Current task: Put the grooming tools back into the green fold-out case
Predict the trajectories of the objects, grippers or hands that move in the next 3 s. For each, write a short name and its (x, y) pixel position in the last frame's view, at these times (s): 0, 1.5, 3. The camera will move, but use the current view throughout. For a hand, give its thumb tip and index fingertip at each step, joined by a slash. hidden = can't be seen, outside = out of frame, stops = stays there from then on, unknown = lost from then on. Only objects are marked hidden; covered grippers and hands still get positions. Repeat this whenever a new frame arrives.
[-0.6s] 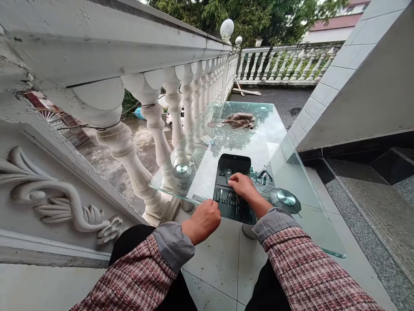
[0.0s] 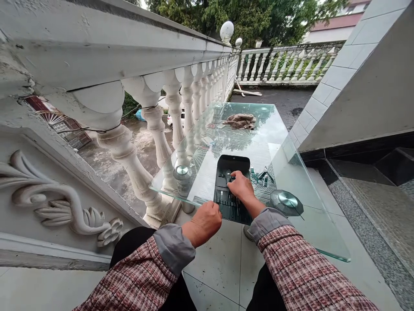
right hand: (231, 184)/(232, 176) (228, 189)/(223, 182) (231, 216)/(237, 220)

